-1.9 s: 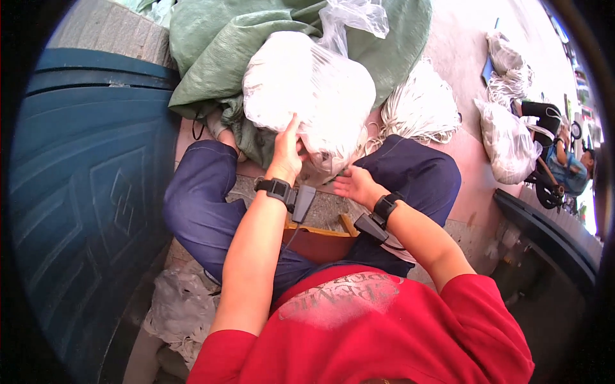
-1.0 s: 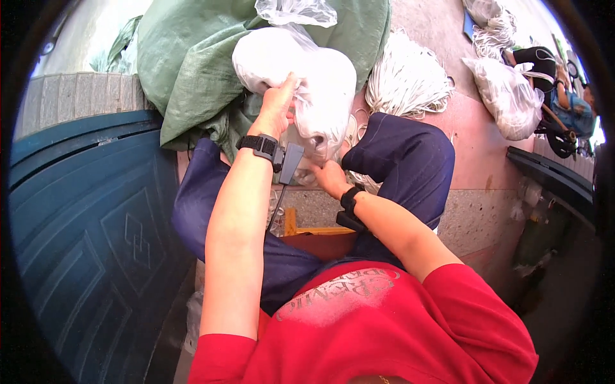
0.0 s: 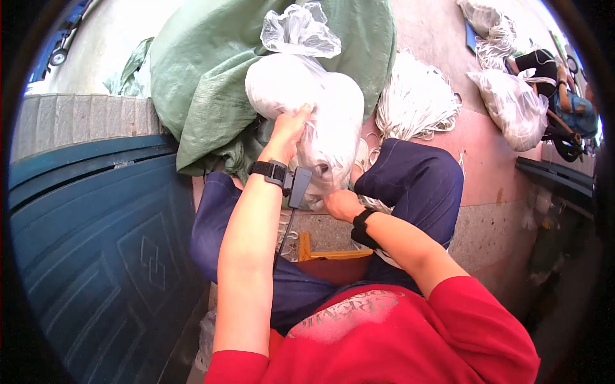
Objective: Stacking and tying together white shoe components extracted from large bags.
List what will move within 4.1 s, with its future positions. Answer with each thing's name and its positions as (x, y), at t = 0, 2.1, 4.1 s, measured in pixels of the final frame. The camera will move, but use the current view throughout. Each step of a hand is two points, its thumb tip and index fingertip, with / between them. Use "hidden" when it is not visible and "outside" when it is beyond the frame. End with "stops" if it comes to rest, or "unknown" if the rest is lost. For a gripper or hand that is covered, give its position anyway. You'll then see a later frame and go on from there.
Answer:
clear plastic bag: (313, 106) outside (239, 348)

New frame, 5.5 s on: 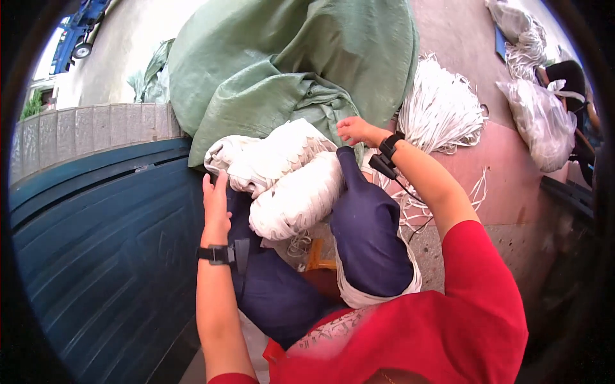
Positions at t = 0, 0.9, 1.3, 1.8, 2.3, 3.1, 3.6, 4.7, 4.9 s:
stack of white shoe uppers: (281, 154) (271, 160) (303, 88) (319, 85) (310, 97) (319, 92) stops
stack of white shoe uppers: (298, 197) (298, 197) (298, 197) (298, 197) (298, 197) (311, 157) (302, 160) (230, 158) (363, 26)
left hand: (224, 171)/(209, 176) (243, 180)/(230, 168) (234, 122)/(237, 105) (268, 110)/(266, 107) (260, 122)/(255, 118) (273, 139)/(263, 131) (266, 151)/(257, 143) (105, 204)/(121, 187) (196, 39)/(216, 29)
right hand: (337, 131)/(336, 129) (293, 121)/(297, 129) (340, 52)/(357, 38) (311, 86)/(333, 70) (324, 95)/(338, 83) (340, 138)/(343, 150) (335, 151)/(338, 160) (302, 111)/(303, 95) (441, 32)/(455, 17)

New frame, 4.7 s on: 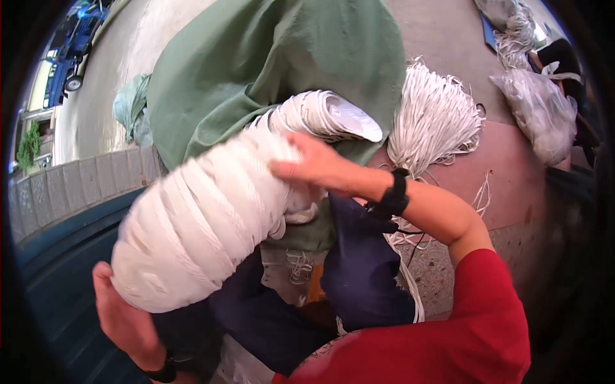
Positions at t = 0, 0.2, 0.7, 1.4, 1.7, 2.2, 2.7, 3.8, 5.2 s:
stack of white shoe uppers: (306, 115) (306, 115) (306, 115) (300, 121) (297, 128) (274, 127) stops
stack of white shoe uppers: (207, 221) (309, 70) (395, 94) (378, 107) (370, 115) (356, 117) (366, 111) stops
stack of white shoe uppers: (246, 195) (246, 195) (246, 195) (246, 195) (246, 195) (246, 195) (227, 210) (231, 217) (421, 184)
left hand: (99, 284)/(109, 267) (138, 118)/(162, 93) (336, 97)/(332, 94) (269, 105)/(261, 101) (260, 137)/(249, 135) (222, 172)/(216, 170) (203, 196)/(199, 191) (196, 189)/(201, 195) (379, 175)/(369, 158)
right hand: (270, 167)/(275, 140) (422, 47)/(438, 22) (446, 101)/(467, 75) (412, 98)/(425, 86) (403, 102)/(413, 90) (385, 98)/(397, 89) (284, 185)/(288, 185) (256, 202)/(259, 209) (444, 209)/(448, 194)

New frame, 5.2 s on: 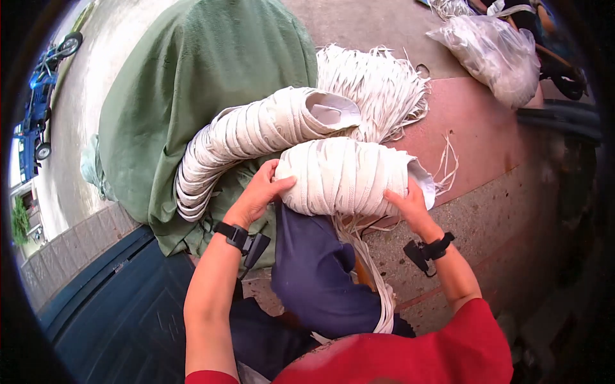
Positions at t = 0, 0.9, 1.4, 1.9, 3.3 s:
bundle of white laces: (382, 298) (382, 298) (382, 298) (349, 305) (347, 303)
left hand: (295, 183)/(289, 165) (302, 187)/(297, 171) (209, 209)/(209, 200) (262, 303)/(261, 291) (338, 328)/(334, 325)
right hand: (386, 195)/(391, 176) (381, 188)/(385, 175) (403, 209)/(405, 210) (364, 242)/(368, 260) (365, 308)/(362, 304)

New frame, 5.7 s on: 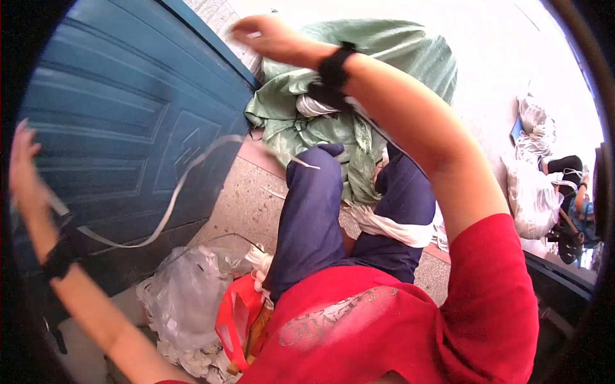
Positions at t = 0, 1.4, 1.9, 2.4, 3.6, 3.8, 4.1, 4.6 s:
stack of white shoe uppers: (315, 104) (341, 121) (338, 138) (338, 144) (340, 150) stops
single white lace: (173, 204) (292, 113) (287, 132) (285, 138) (289, 132) (289, 133) stops
left hand: (60, 106)/(59, 93) (295, 114)/(297, 113) (298, 131)/(301, 130) (301, 136)/(305, 135) (321, 132)/(324, 131) (322, 134)/(323, 133) stops
right hand: (238, 38)/(238, 35) (336, 104)/(338, 108) (340, 144)/(339, 139) (340, 130)/(338, 131) (339, 131)/(332, 135) (337, 129)/(332, 135) (337, 128)/(331, 133) (332, 133)/(330, 129)

